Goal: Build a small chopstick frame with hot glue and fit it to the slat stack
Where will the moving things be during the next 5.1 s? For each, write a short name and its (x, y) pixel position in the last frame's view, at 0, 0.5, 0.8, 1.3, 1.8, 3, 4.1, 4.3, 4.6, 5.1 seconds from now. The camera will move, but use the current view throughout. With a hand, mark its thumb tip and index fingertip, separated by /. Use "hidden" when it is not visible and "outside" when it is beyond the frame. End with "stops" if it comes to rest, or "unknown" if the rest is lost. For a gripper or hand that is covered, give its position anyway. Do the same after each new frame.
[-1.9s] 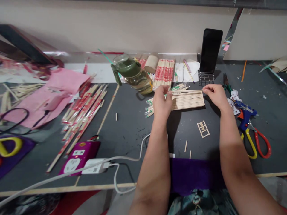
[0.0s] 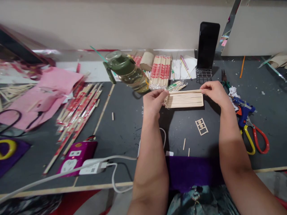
chopstick slat stack: (185, 100) (185, 100) (186, 99) (184, 98) (181, 103) (185, 103) (189, 107) stops
bare wooden chopstick: (185, 93) (187, 93) (187, 93) (187, 90) (188, 87) (195, 95) (192, 99) (193, 99) (194, 99) (195, 102)
bare wooden chopstick: (186, 91) (188, 92) (188, 91) (188, 88) (189, 85) (196, 88) (193, 91) (192, 91) (192, 91) (211, 76)
left hand: (168, 91)/(168, 93) (170, 90)/(170, 91) (171, 98)/(170, 90) (169, 93)/(167, 91) (166, 92)/(165, 89) (170, 92)/(172, 82) (189, 97)/(194, 96) (190, 98)/(194, 97) (190, 97)/(194, 97) (189, 98)/(193, 99)
right hand: (202, 91)/(200, 92) (203, 94)/(200, 96) (203, 94)/(201, 97) (201, 92)/(201, 95) (205, 88)/(205, 91) (204, 100)/(204, 99) (201, 104)/(198, 101) (200, 104)/(198, 102) (199, 103)/(199, 103) (206, 103)/(207, 101)

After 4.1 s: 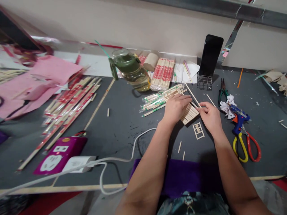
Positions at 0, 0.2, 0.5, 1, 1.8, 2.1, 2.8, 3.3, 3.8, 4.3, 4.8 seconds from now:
chopstick slat stack: (187, 111) (188, 111) (188, 111) (188, 112) (184, 108) (182, 107) stops
bare wooden chopstick: (193, 96) (193, 96) (192, 96) (212, 83) (207, 90) stops
left hand: (189, 102)/(193, 101) (190, 102)/(194, 102) (190, 102)/(194, 101) (189, 102)/(193, 103) (176, 92)/(179, 90) (170, 88)/(171, 88) (164, 86)/(170, 88) stops
right hand: (200, 109)/(197, 106) (199, 109)/(197, 106) (198, 108)/(198, 108) (205, 108)/(205, 106) (198, 111)/(201, 114) stops

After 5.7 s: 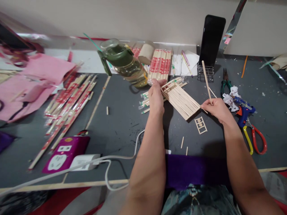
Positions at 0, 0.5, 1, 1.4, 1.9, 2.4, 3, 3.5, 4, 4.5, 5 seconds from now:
chopstick slat stack: (182, 101) (181, 100) (187, 106) (187, 106) (187, 106) (187, 106) (188, 107) (187, 106) (181, 100) stops
left hand: (152, 76)/(167, 82) (141, 76)/(164, 81) (186, 93)/(186, 97) (189, 97)/(191, 98) (188, 96)/(191, 98) (188, 96)/(191, 98) (188, 96)/(191, 97) (188, 96)/(191, 97) (154, 78)/(159, 78) (162, 82)/(165, 86) (162, 83)/(166, 86)

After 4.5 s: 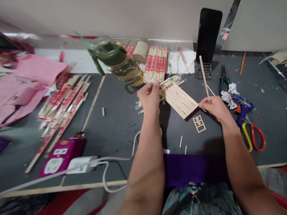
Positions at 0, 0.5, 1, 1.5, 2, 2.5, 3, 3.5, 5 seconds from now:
chopstick slat stack: (179, 99) (179, 100) (179, 99) (179, 99) (175, 106) stops
bare wooden chopstick: (190, 97) (190, 97) (190, 98) (190, 98) (189, 98) (190, 97) (198, 95) stops
bare wooden chopstick: (204, 78) (204, 78) (204, 77) (204, 78) (205, 77) (212, 76) (203, 86) (204, 91) (201, 94)
left hand: (158, 81)/(161, 85) (158, 82)/(163, 85) (158, 81)/(163, 85) (156, 80)/(160, 83) (140, 78)/(146, 80) (147, 80)/(151, 80) (144, 77)/(148, 76) (160, 79)/(161, 77) (181, 80)/(186, 79)
right hand: (198, 104)/(201, 107) (198, 105)/(200, 107) (198, 105)/(201, 107) (198, 105)/(201, 107) (199, 104)/(201, 107) (201, 102)/(204, 105) (209, 100)/(211, 104) (212, 100)/(214, 99) (202, 128)/(206, 114)

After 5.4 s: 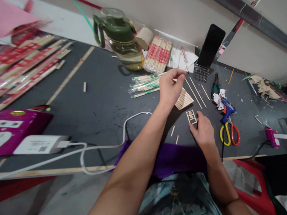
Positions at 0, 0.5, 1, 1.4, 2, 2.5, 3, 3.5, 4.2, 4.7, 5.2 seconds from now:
small wooden lattice frame: (191, 117) (191, 117) (187, 118) (187, 118) (203, 109) (207, 94) (210, 95) (214, 97) stops
left hand: (182, 76)/(187, 76) (181, 75)/(186, 75) (181, 75)/(185, 74) (181, 75)/(186, 75) (190, 79)/(192, 80) (202, 90)/(199, 91) (204, 98)/(201, 93) (207, 101)/(204, 98) (208, 103)/(205, 100) stops
right hand: (192, 124)/(197, 112) (193, 124)/(196, 112) (196, 123)/(196, 112) (192, 121)/(190, 114) (205, 115)/(206, 110) (209, 102)/(210, 94) (205, 102)/(208, 96) (207, 101)/(207, 99) (207, 102)/(206, 101) (207, 102)/(206, 102) (206, 103)/(207, 100)

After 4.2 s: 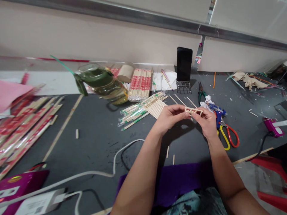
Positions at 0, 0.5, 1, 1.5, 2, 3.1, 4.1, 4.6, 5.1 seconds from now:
small wooden lattice frame: (193, 111) (193, 112) (193, 111) (194, 112) (194, 112) (191, 107) (183, 108) (184, 112) (183, 109)
left hand: (191, 115)/(189, 113) (192, 114)/(190, 114) (192, 113)/(191, 113) (192, 115)/(190, 114) (192, 115)/(191, 115) (189, 110)/(188, 108) (180, 110)/(181, 101) (182, 112)/(184, 105) (179, 112)/(180, 101)
right hand: (192, 114)/(192, 113) (191, 114)/(191, 114) (191, 115)/(192, 111) (191, 115)/(192, 112) (191, 115)/(192, 113) (196, 109)/(197, 107) (201, 108)/(201, 109) (191, 111)/(190, 110) (190, 111)/(190, 110)

